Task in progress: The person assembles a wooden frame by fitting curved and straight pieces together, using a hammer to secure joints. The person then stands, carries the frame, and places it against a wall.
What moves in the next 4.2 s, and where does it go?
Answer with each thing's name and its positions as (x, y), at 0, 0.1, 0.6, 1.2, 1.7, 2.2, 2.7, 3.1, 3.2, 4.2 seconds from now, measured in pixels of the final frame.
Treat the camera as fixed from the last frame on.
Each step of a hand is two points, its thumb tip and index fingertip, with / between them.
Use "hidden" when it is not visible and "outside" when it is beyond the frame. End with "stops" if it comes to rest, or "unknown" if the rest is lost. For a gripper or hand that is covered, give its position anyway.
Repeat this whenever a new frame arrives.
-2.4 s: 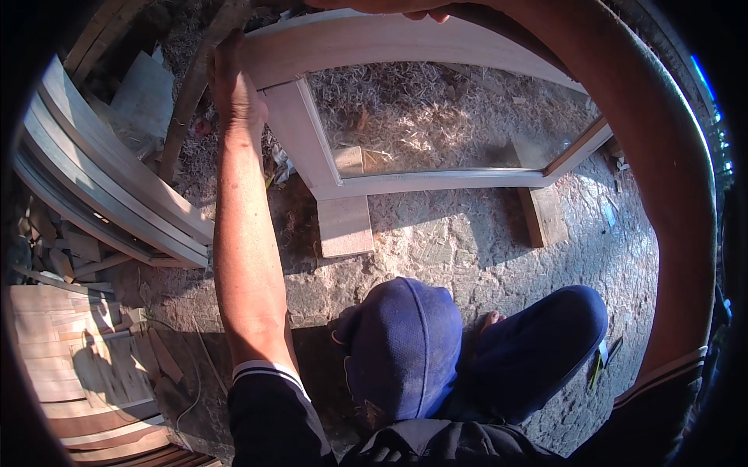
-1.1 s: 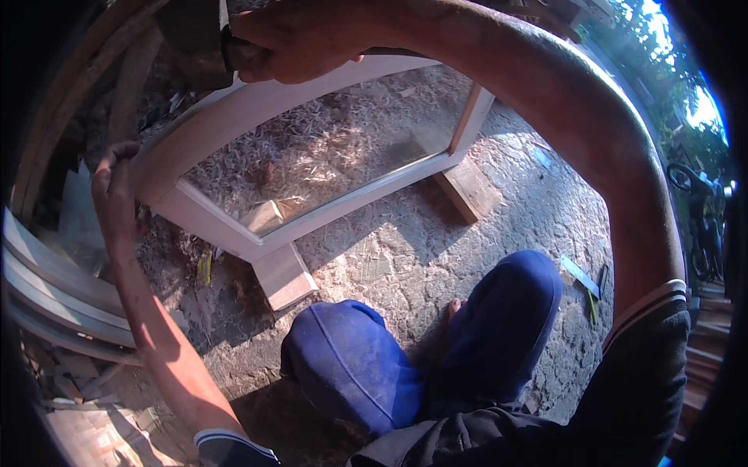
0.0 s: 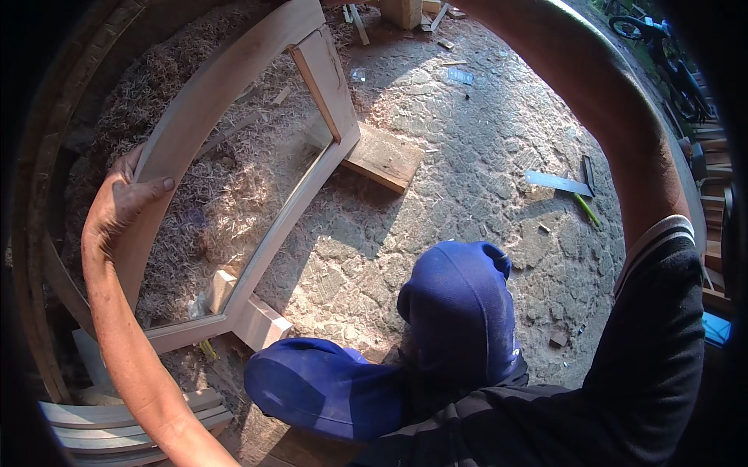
wooden window frame with glass pane: (240, 187) (238, 186) (240, 188) (238, 189) (237, 188) (238, 187) (239, 188) (237, 187) (238, 188) (249, 172)
hatchet with wooden handle: hidden hidden hidden hidden hidden hidden outside (317, 8) (320, 10) (358, 42)
right hand: outside outside outside outside outside outside outside outside outside (352, 57)/(361, 54)

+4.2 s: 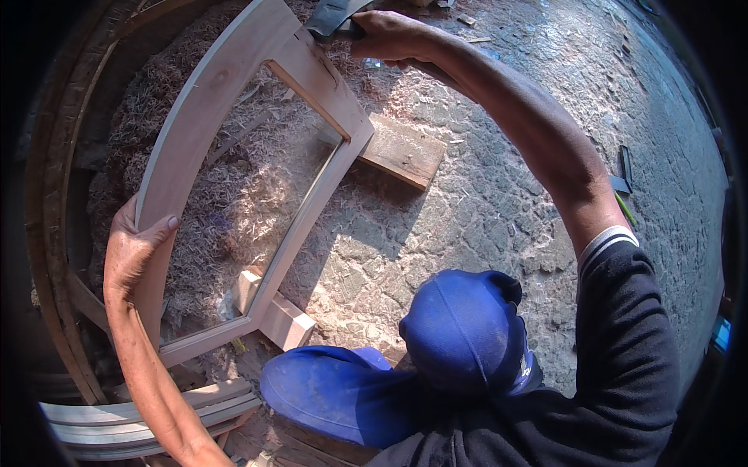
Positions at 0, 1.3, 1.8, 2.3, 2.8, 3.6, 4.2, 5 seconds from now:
wooden window frame with glass pane: (251, 193) (251, 191) (251, 191) (213, 251) (202, 272) (182, 342) (188, 323) (197, 312)
hatchet with wooden handle: (356, 32) (373, 43) (378, 78) (432, 127) (440, 221) (122, 354) (120, 361) (208, 391)
left hand: (180, 219)/(166, 192) (179, 224)/(166, 192) (180, 224)/(165, 195) (193, 186)/(157, 185) (138, 306)/(137, 295) (131, 380)/(129, 338) (133, 357)/(127, 351) (215, 383)/(205, 381)
right hand: (352, 50)/(363, 44) (367, 65)/(376, 56) (377, 96)/(380, 85) (423, 141)/(423, 129) (450, 244)/(437, 221) (84, 360)/(87, 344) (141, 366)/(130, 327) (148, 344)/(138, 325)

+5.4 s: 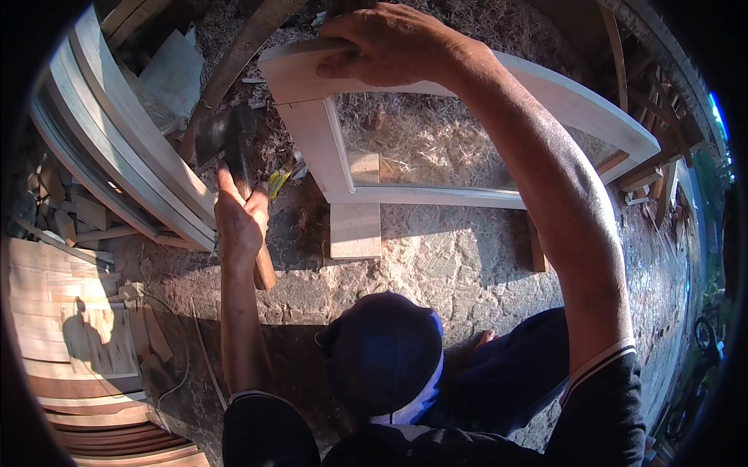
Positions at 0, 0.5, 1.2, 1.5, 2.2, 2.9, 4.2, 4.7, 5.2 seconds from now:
wooden window frame with glass pane: (438, 138) (436, 136) (443, 140) (442, 140) (448, 139) (529, 146) (544, 143) (537, 155) (512, 152)
hatchet with wooden handle: (240, 177) (266, 166) (264, 163) (276, 214) (303, 209) (275, 178) hidden hidden hidden
left hand: (262, 192)/(252, 170) (273, 183)/(259, 150) (278, 190)/(261, 152) (294, 224)/(270, 200) (312, 228)/(290, 198) (287, 205)/(267, 172) (279, 216)/(269, 192) (468, 73)/(413, 35) (516, 107)/(463, 59)
right hand: (325, 64)/(336, 44) (337, 64)/(346, 47) (339, 59)/(348, 42) (343, 58)/(351, 42) (350, 62)/(359, 44) (333, 71)/(339, 53) (444, 70)/(459, 51) (543, 122)/(568, 110) (502, 195)/(480, 197)

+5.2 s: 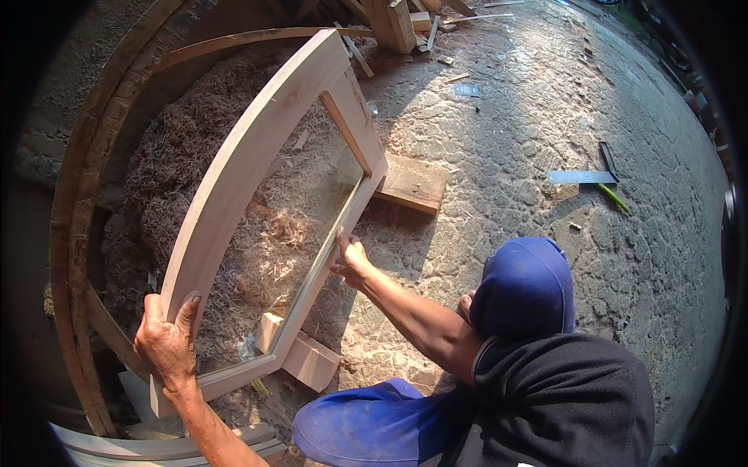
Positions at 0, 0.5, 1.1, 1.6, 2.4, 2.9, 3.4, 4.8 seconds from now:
wooden window frame with glass pane: (280, 228) (283, 227) (213, 222) (209, 222) hidden hidden hidden hidden
left hand: (198, 295)/(169, 310) (194, 298)/(169, 313) (163, 382)/(157, 372) (168, 370)/(142, 361) unknown
right hand: (339, 225)/(341, 235) (346, 226)/(343, 238) (340, 171)/(328, 170) (341, 182)/(331, 183) unknown

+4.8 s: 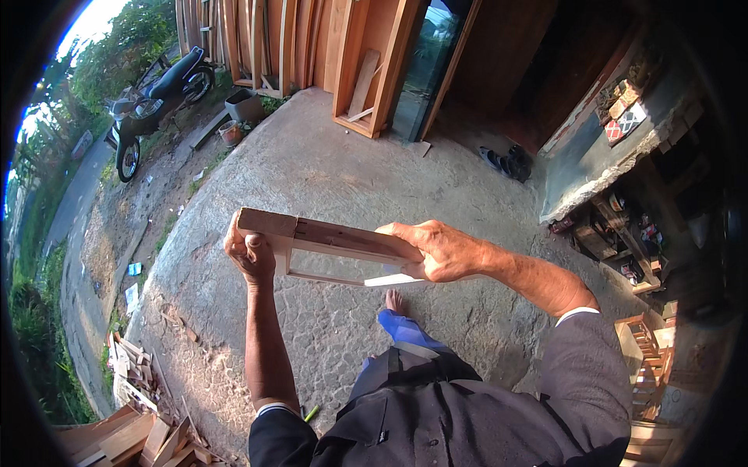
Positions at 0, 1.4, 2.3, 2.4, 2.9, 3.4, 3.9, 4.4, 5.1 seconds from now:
wooden window frame with glass pane: (339, 257) (351, 103) (358, 104) (358, 105) (356, 99) stops
left hand: (253, 233)/(256, 217) (271, 194)/(273, 203) (291, 145)/(290, 157) (293, 146)/(293, 157) (309, 152)/(310, 162) (373, 208)/(376, 214) (439, 246)/(438, 243) (432, 285)/(432, 285) (496, 414)/(493, 410)
right hand: (408, 277)/(375, 238) (353, 86)/(355, 78) (367, 82)/(366, 79) (368, 82)/(367, 79) (365, 77)/(364, 67) (343, 139)/(340, 142) (313, 193)/(308, 199) (289, 323)/(286, 326) (351, 417)/(344, 415)

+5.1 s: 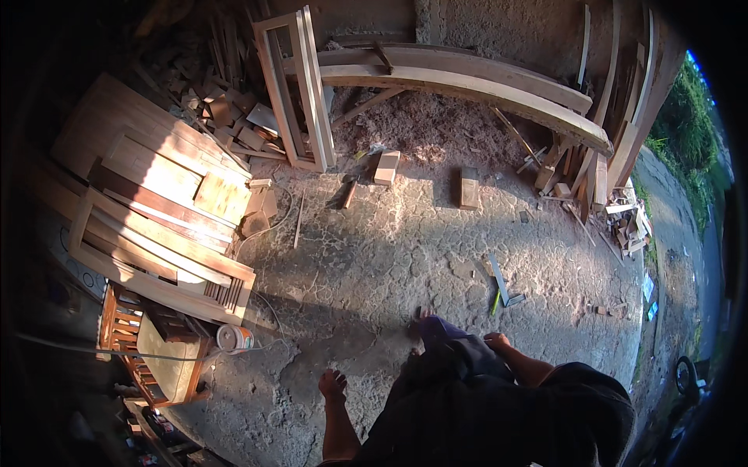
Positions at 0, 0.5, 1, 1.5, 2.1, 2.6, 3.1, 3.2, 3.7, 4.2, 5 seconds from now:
long unglazed wooden frame: (288, 93) (288, 93) (288, 93) (288, 86) (285, 87) (310, 89) (401, 102) (412, 103) (415, 132) (418, 140) (464, 167)
left hand: (329, 370)/(332, 370) (334, 323)/(340, 327) (286, 186)/(287, 186) (269, 64)/(255, 65) (272, 53)/(257, 54) (285, 67)/(279, 68) (374, 113)/(379, 109) (380, 119)/(386, 115) (373, 130)/(379, 127) (353, 126)/(358, 122) (411, 134)/(414, 132)
right hand: (481, 343)/(485, 338) (438, 232)/(439, 230) (410, 204)/(414, 204) (412, 193)/(416, 194) (403, 179)/(409, 184) (340, 94)/(343, 93) (339, 60)/(346, 69) (350, 64)/(357, 73) (376, 78)/(381, 90) (421, 79)/(434, 90) (461, 169)/(466, 183)

